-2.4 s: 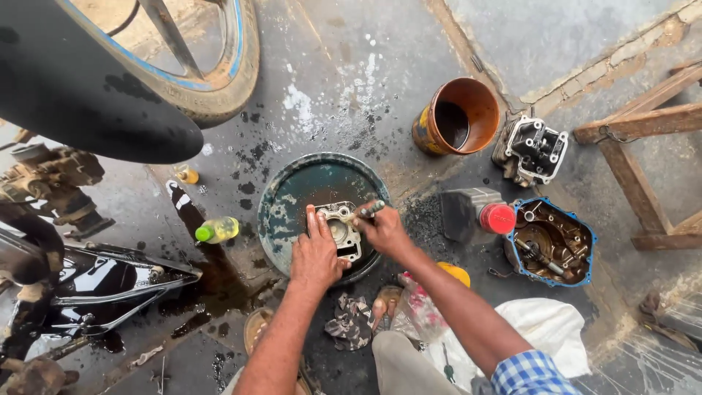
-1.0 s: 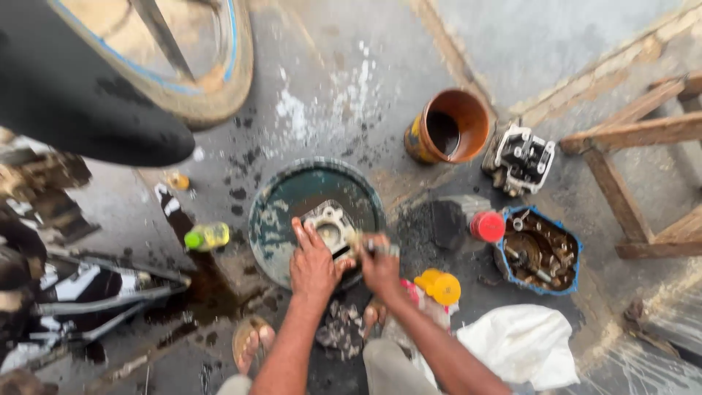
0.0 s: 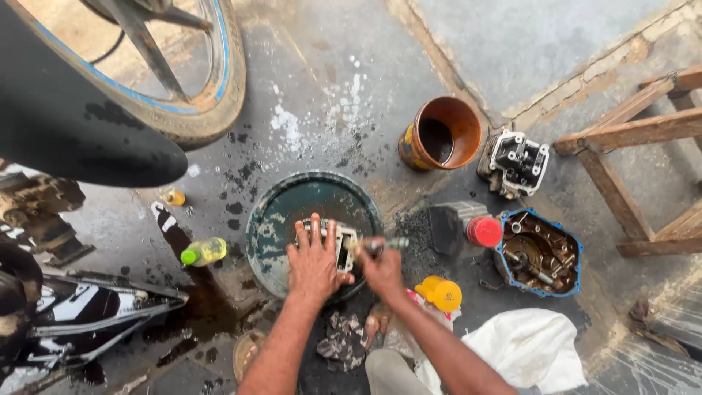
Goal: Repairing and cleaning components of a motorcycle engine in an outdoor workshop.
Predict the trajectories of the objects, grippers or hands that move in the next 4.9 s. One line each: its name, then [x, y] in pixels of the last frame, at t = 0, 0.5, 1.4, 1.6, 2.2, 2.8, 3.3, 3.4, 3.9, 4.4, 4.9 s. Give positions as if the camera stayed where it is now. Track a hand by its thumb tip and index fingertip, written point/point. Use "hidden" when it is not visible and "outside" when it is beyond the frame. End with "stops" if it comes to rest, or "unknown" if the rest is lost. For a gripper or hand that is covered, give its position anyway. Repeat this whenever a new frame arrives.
green-handled cleaning brush: [378, 245] [380, 243] [378, 255] [350, 281] [357, 252] [364, 272] [312, 302] [302, 308] [321, 309] [329, 299] [302, 288]
left hand: [349, 281]/[330, 220] [357, 270]/[325, 216] [329, 278]/[306, 219] [327, 279]/[299, 227] [333, 278]/[299, 227] [330, 283]/[296, 226] [306, 283]/[299, 230] [304, 283]/[298, 230] [305, 282]/[301, 227] [313, 284]/[304, 225] [305, 276]/[299, 224]
right hand: [359, 244]/[362, 246] [359, 247]/[362, 245] [358, 256]/[361, 252] [346, 275]/[342, 265] [345, 257]/[347, 253] [356, 271]/[356, 261] [326, 290]/[314, 276] [326, 288]/[317, 274] [331, 285]/[326, 276] [342, 287]/[334, 276] [316, 271]/[306, 261]

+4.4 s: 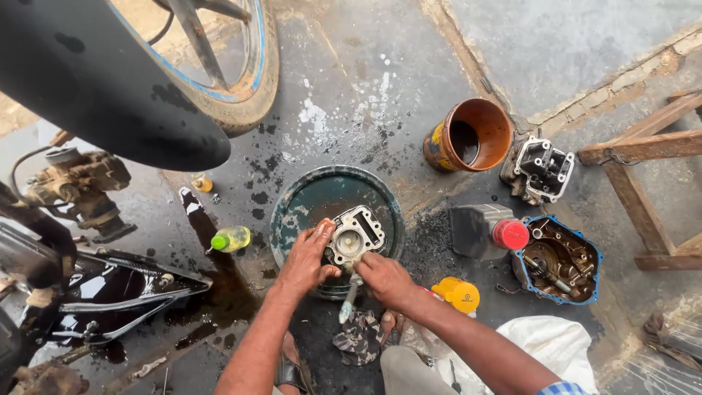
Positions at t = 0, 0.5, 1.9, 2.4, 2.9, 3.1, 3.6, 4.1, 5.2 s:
finned metal engine cylinder block: [354, 237] [353, 234] [341, 246] [355, 234] [361, 211] [365, 210] [344, 217] [335, 236] [345, 260]
green-handled cleaning brush: [352, 293] [328, 281] [320, 213] [412, 211] [390, 218] [402, 212] [394, 225] [395, 224] [355, 228]
left hand: [337, 277]/[332, 221] [329, 270]/[327, 220] [333, 276]/[303, 221] [371, 264]/[360, 207] [362, 223]/[328, 194] [369, 231]/[350, 188] [340, 242]/[324, 210] [341, 254]/[322, 240] [339, 278]/[328, 235]
right hand: [365, 282]/[358, 271] [342, 265]/[333, 255] [344, 220]/[344, 215] [384, 232]/[390, 236] [377, 236]/[379, 234] [383, 234]/[386, 230] [381, 230]/[385, 224] [378, 229]/[377, 226] [351, 229]/[351, 221]

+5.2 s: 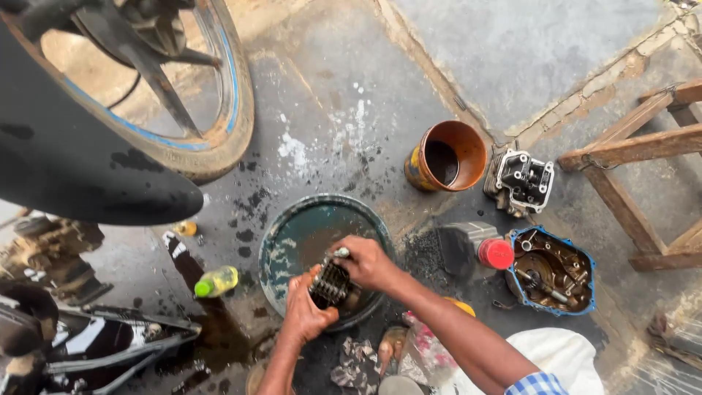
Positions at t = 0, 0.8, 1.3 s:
finned metal engine cylinder block: [332, 285] [329, 292] [335, 270]
green-handled cleaning brush: [339, 253] [350, 261] [377, 224]
left hand: [327, 304]/[314, 260] [339, 321]/[314, 291] [333, 302]/[306, 259]
right hand: [335, 255]/[335, 246] [342, 270]/[343, 262] [358, 238]/[359, 233]

